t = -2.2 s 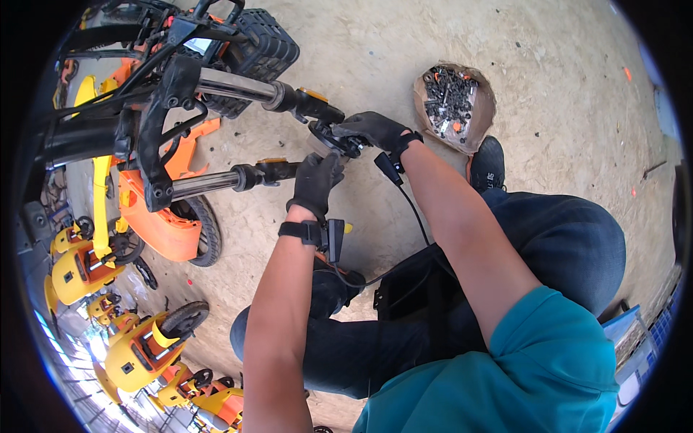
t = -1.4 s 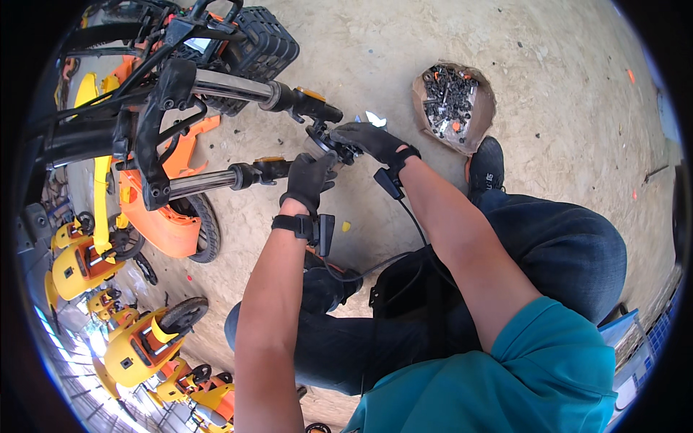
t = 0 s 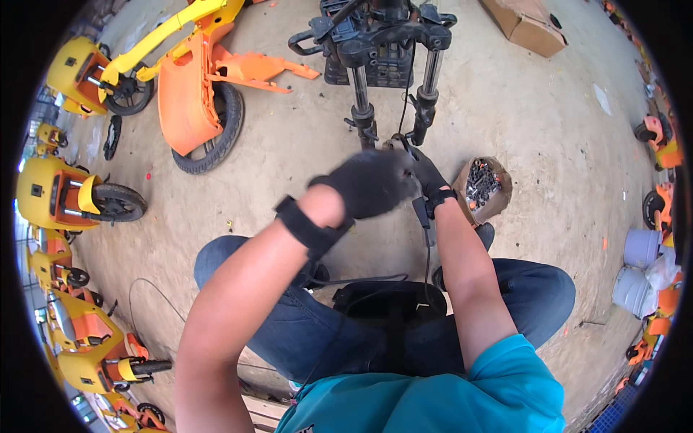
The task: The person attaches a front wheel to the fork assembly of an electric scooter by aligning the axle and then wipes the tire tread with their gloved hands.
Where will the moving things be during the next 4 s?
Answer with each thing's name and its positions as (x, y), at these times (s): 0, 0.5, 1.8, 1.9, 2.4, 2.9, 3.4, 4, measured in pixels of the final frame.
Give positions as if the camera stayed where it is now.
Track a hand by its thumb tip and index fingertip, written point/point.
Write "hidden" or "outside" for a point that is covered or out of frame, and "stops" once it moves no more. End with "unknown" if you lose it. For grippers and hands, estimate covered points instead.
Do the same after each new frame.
black scooter wheel with tire: (208, 124) (208, 124) (207, 130) (206, 132) (209, 134) (185, 137) (210, 201) (213, 202)
orange plastic body panel: (197, 92) (197, 92) (197, 92) (197, 92) (195, 93) (173, 95) (200, 109) (200, 109)
left hand: (417, 188)/(405, 176) (368, 105)/(354, 108) (241, 157)/(226, 145) (238, 156)/(221, 146) (234, 161)/(224, 152) (178, 142)/(184, 141) (165, 185)/(178, 193) (173, 192)/(179, 194)
right hand: (400, 153)/(400, 148) (449, 133)/(447, 137) (463, 180)/(459, 157) (458, 180)/(452, 159) (440, 188)/(433, 162) (443, 194)/(434, 162) (449, 203)/(441, 165) (449, 230)/(442, 186)

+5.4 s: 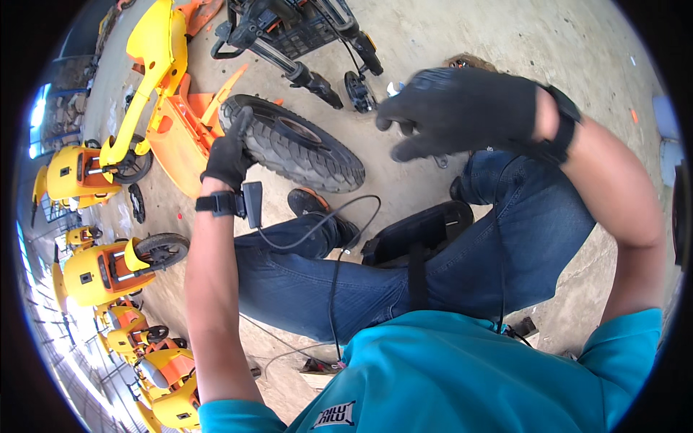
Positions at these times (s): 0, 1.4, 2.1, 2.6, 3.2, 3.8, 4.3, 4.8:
black scooter wheel with tire: (292, 144) (284, 145) (277, 152) (279, 146) (279, 140) (285, 141) (292, 146) (287, 140)
left hand: (258, 157)/(249, 112) (263, 123)/(267, 113) (250, 163)/(242, 127) (251, 155)/(248, 120) (244, 149)/(247, 118) (241, 126)/(250, 125) (249, 132)/(257, 132) (251, 130)/(254, 126)
right hand: (401, 154)/(392, 121) (338, 227)/(340, 228) (361, 223)/(362, 237) (328, 229)/(324, 240) (352, 206)/(348, 204) (379, 147)/(381, 148) (350, 102)/(369, 85) (350, 111)/(361, 81)

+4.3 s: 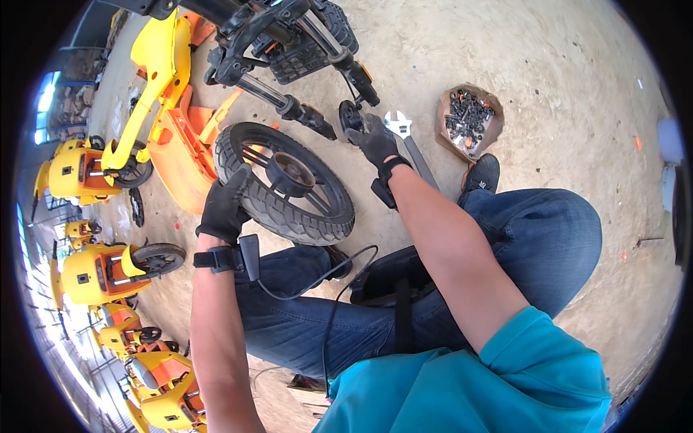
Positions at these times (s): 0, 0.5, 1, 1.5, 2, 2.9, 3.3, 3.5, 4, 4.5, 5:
black scooter wheel with tire: (284, 182) (279, 177) (261, 174) (273, 181) (262, 185) (295, 208) (304, 205) (314, 205) stops
round black drum brake plate: (352, 118) (356, 117) (361, 123) (359, 128) (361, 127) (371, 121) (363, 117) stops
left hand: (241, 167)/(251, 165) (243, 166)/(247, 160) (256, 155)/(254, 141) (274, 158)/(273, 149) (264, 160)/(266, 160) (303, 199)/(306, 187) (294, 199)/(304, 181) (295, 200)/(306, 182) (285, 192)/(298, 191) (293, 198)/(302, 183) (294, 201)/(304, 183)
right hand: (348, 133)/(368, 115) (347, 141)/(361, 109) (358, 144)/(362, 114) (362, 135)/(363, 122) (369, 138)/(364, 117) (384, 134)/(373, 108) (374, 136)/(370, 110) stops

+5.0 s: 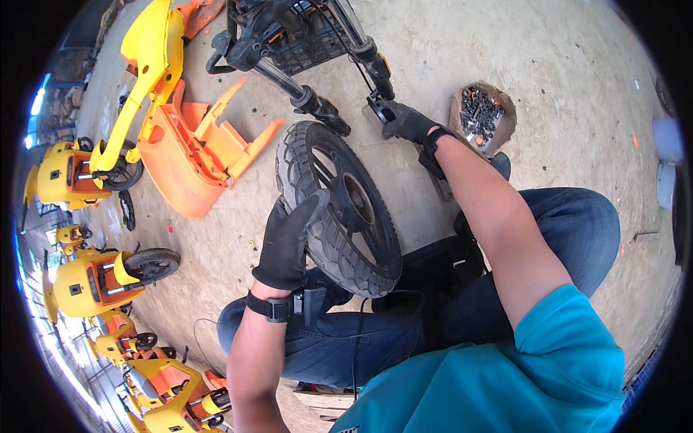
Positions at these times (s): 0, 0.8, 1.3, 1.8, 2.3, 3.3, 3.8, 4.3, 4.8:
black scooter wheel with tire: (340, 208) (338, 208) (330, 212) (324, 215) (324, 215) (324, 218) (336, 218) (339, 216) (343, 215)
round black drum brake plate: (378, 110) (373, 114) (370, 114) (339, 112) (340, 119) (349, 119) (357, 111) (360, 112) (365, 114)
left hand: (316, 205)/(323, 183) (315, 198)/(323, 183) (317, 203)/(327, 183) (312, 207)/(322, 185) (313, 207)/(321, 187) (331, 232)/(327, 207) (355, 246)/(340, 218) (359, 240)/(348, 217) (362, 239)/(351, 215)
right hand: (385, 134)/(379, 107) (375, 138)/(375, 105) (365, 142)/(376, 106) (330, 125)/(329, 91) (329, 114)/(326, 96) (337, 100)/(326, 96) (334, 107)/(325, 89) (352, 98)/(349, 107) (372, 127)/(382, 105)

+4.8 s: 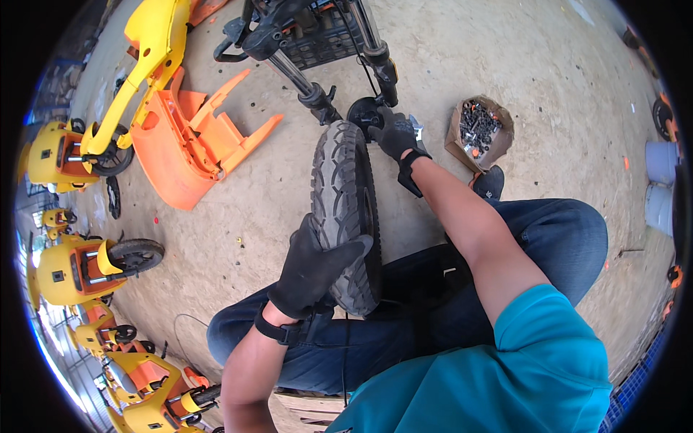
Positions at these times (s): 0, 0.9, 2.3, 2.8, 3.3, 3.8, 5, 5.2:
black scooter wheel with tire: (346, 216) (341, 213) (351, 223) (354, 222) (353, 222) (357, 223) (386, 203) (387, 203)
round black drum brake plate: (366, 117) (366, 120) (378, 125) (376, 127) (376, 127) (378, 126) (384, 124) (386, 123)
left hand: (366, 241)/(353, 217) (364, 256)/(345, 217) (357, 248)/(350, 212) (362, 247)/(353, 216) (365, 247)/(356, 216) (372, 241)/(365, 220) (376, 214)/(378, 196) (375, 215)/(376, 195)
right hand: (371, 130)/(383, 109) (371, 147)/(373, 108) (399, 147)/(378, 116) (391, 147)/(375, 115) (392, 148)/(376, 116) (397, 147)/(378, 115) (404, 141)/(381, 116) (406, 141)/(382, 115)

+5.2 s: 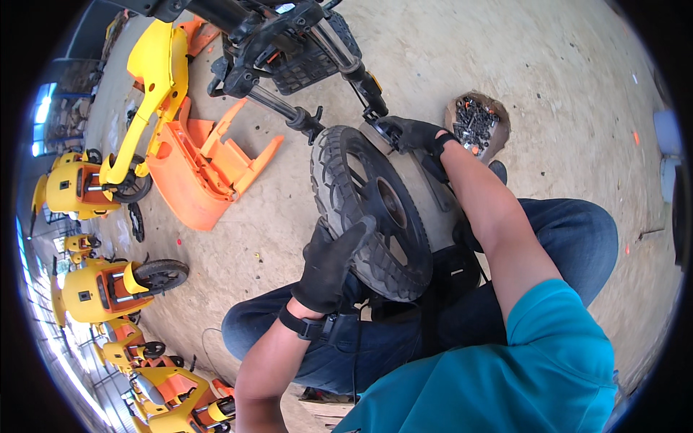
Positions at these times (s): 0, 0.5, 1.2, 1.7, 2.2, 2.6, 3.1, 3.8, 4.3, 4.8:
black scooter wheel with tire: (371, 213) (368, 214) (381, 211) (388, 195) (392, 192) (391, 199) (388, 210) (382, 222) (381, 217) (368, 213)
round black drum brake plate: (380, 133) (376, 134) (364, 132) stops
left hand: (359, 226)/(362, 207) (362, 224)/(365, 204) (401, 259)/(390, 203) (382, 225)/(392, 196) (371, 193)/(380, 192) (376, 200)/(376, 189) (349, 210)/(344, 209) (388, 247)/(370, 175) (371, 236)/(345, 169) (362, 240)/(335, 174)
right hand: (401, 148)/(376, 125) (399, 152)/(377, 127) (396, 180)/(394, 161) (405, 256)/(413, 181) (416, 249)/(417, 174) (409, 256)/(410, 181) (424, 266)/(409, 196) (416, 269)/(385, 196) (446, 253)/(418, 193) (414, 253)/(396, 200)

